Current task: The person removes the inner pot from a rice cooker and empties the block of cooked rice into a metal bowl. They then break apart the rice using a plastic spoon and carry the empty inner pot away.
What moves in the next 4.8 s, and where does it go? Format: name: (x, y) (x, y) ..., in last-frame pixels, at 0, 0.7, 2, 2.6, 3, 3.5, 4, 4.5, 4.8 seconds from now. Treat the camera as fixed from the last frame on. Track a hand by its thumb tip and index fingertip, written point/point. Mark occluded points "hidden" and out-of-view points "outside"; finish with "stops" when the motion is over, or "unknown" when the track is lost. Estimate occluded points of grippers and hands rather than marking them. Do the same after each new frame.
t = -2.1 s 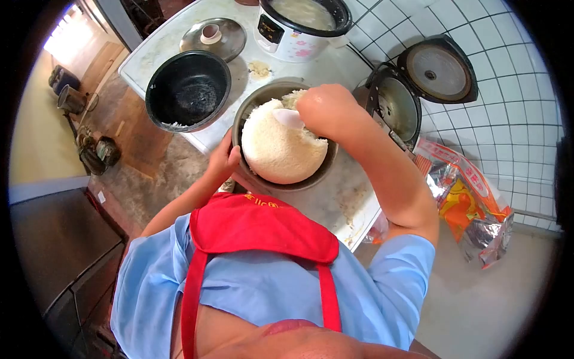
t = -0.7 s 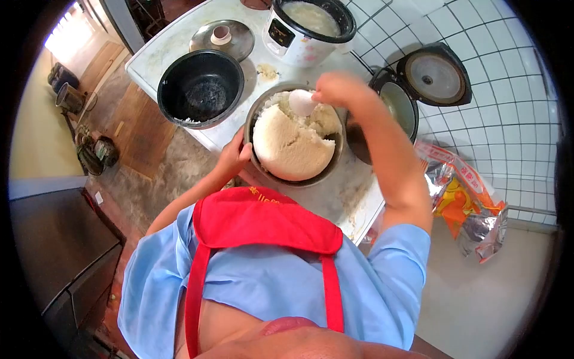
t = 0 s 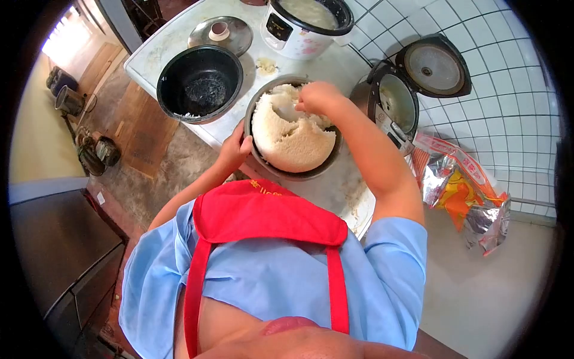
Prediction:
white plastic rice spoon: (289, 108) (269, 122) (331, 132) (324, 154) (332, 147) (310, 147) (322, 139) (312, 164) (307, 163)
right hand: (302, 108)/(309, 107) (275, 105)/(278, 103) (344, 133)/(353, 134) (330, 162)/(340, 163) (346, 150)/(356, 150) (322, 155)/(324, 156) (339, 143)/(348, 142) (331, 170)/(337, 172) (325, 168)/(326, 171)

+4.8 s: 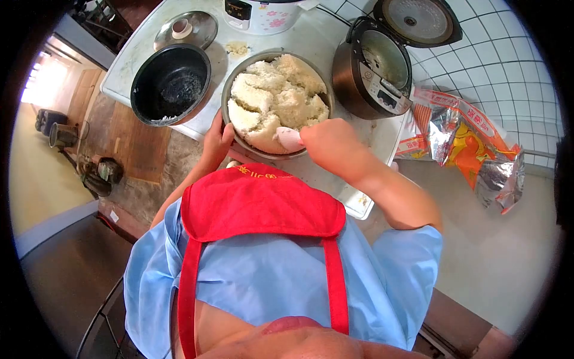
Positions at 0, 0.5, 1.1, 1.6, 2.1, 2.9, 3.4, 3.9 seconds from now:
white plastic rice spoon: (291, 138) (296, 141) (321, 96) (304, 112) (305, 106) (352, 115) (348, 100) (314, 100)
right hand: (311, 140)/(314, 143) (317, 151)/(317, 147) (346, 117)/(342, 110) (311, 116)/(309, 115) (318, 109)/(310, 103) (372, 123)/(352, 103) (372, 117)/(348, 92) (330, 106)/(321, 98)

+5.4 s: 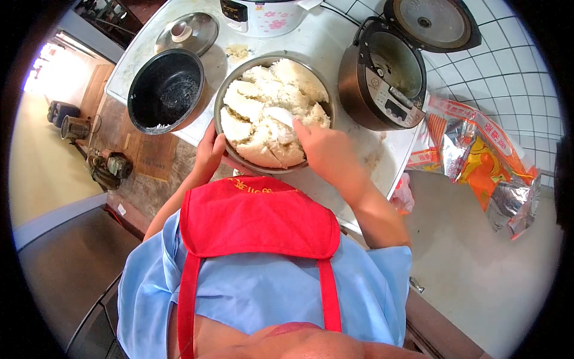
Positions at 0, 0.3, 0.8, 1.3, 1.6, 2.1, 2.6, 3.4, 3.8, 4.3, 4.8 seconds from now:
metal bowl of cooked rice: (274, 114) (275, 114) (274, 114) (275, 114) (274, 114) (274, 114) (274, 114) (279, 115) (279, 118) (284, 224) (239, 352)
white plastic rice spoon: (283, 118) (286, 118) (286, 108) (288, 112) (293, 87) (288, 105) (299, 106) (324, 110) (332, 134) (330, 258) outside
left hand: (222, 135)/(222, 116) (222, 135)/(222, 115) (222, 135)/(223, 116) (222, 134)/(224, 114) (222, 136)/(222, 115) (222, 135)/(222, 115) (223, 133)/(225, 114) (234, 77)/(243, 61) (249, 86)/(251, 91) (260, 175)/(265, 176) (240, 338)/(249, 333)
right hand: (311, 140)/(301, 123) (313, 140)/(304, 123) (312, 126)/(303, 111) (314, 134)/(307, 119) (320, 103)/(307, 90) (321, 118)/(309, 111) (317, 116)/(311, 113) (332, 142)/(335, 134) (321, 155)/(319, 153) (309, 270)/(311, 265) outside

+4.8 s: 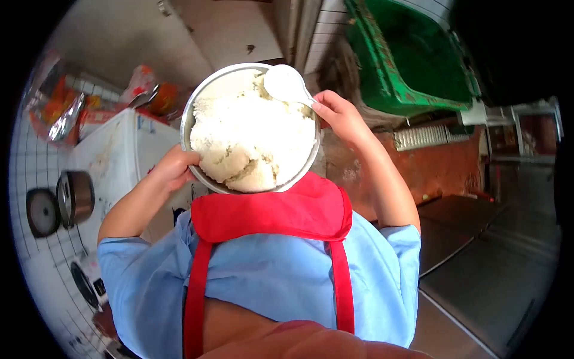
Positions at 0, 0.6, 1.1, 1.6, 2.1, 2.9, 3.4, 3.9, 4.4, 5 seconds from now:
metal bowl of cooked rice: (251, 129) (266, 136) (264, 140) (265, 144) (273, 137) (274, 134) stops
white plastic rice spoon: (288, 86) (314, 145) (307, 154) (302, 140) (376, 102) (309, 113) (319, 138) (377, 90) (323, 123) (313, 146)
left hand: (201, 158)/(210, 143) (211, 147)/(226, 132) (213, 153)/(227, 138) (220, 166)/(229, 147) (225, 163)/(234, 146) (227, 158)/(234, 139) (229, 157)/(236, 138) stops
right hand: (314, 106)/(312, 106) (329, 157)/(332, 156) (313, 152)/(313, 157) (314, 141)/(311, 143) (388, 113)/(386, 112) (334, 133)/(332, 129) (329, 143)/(328, 144) (391, 109)/(387, 108) (353, 142)/(355, 139) (320, 144)/(319, 148)

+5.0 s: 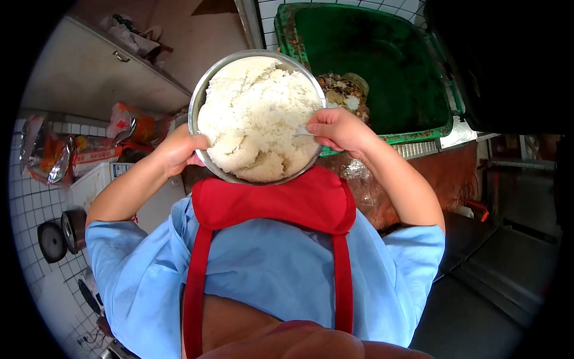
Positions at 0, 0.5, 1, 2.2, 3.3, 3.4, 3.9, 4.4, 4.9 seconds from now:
white plastic rice spoon: (301, 131) (295, 108) (384, 83) (301, 134) (378, 90) (361, 60) (296, 98) (287, 125) (297, 97)
right hand: (309, 128)/(309, 133) (316, 108)/(313, 112) (394, 92)/(397, 91) (314, 131)/(317, 136) (387, 94)/(390, 94) (379, 80)/(381, 79) (314, 113)/(314, 108) (300, 124)/(301, 125) (319, 99)/(315, 103)

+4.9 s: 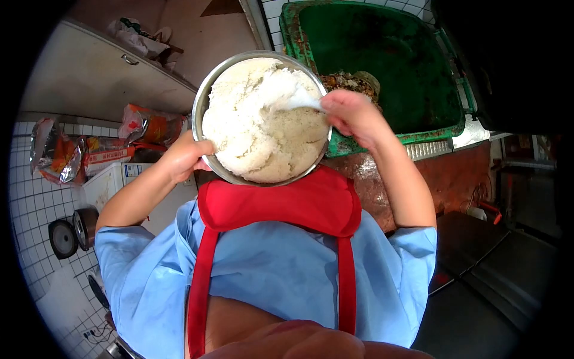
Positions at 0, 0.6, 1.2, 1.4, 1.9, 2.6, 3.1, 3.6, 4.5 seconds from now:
white plastic rice spoon: (300, 101) (315, 78) (272, 115) (266, 115) (363, 65) (281, 71) (265, 87) (284, 118) (381, 83)
right hand: (323, 102)/(319, 107) (342, 96)/(344, 92) (285, 117)/(287, 119) (284, 119)/(285, 123) (386, 88)/(380, 88) (320, 96)/(302, 77) (287, 97)/(277, 88) (306, 122)/(300, 116) (392, 90)/(394, 89)

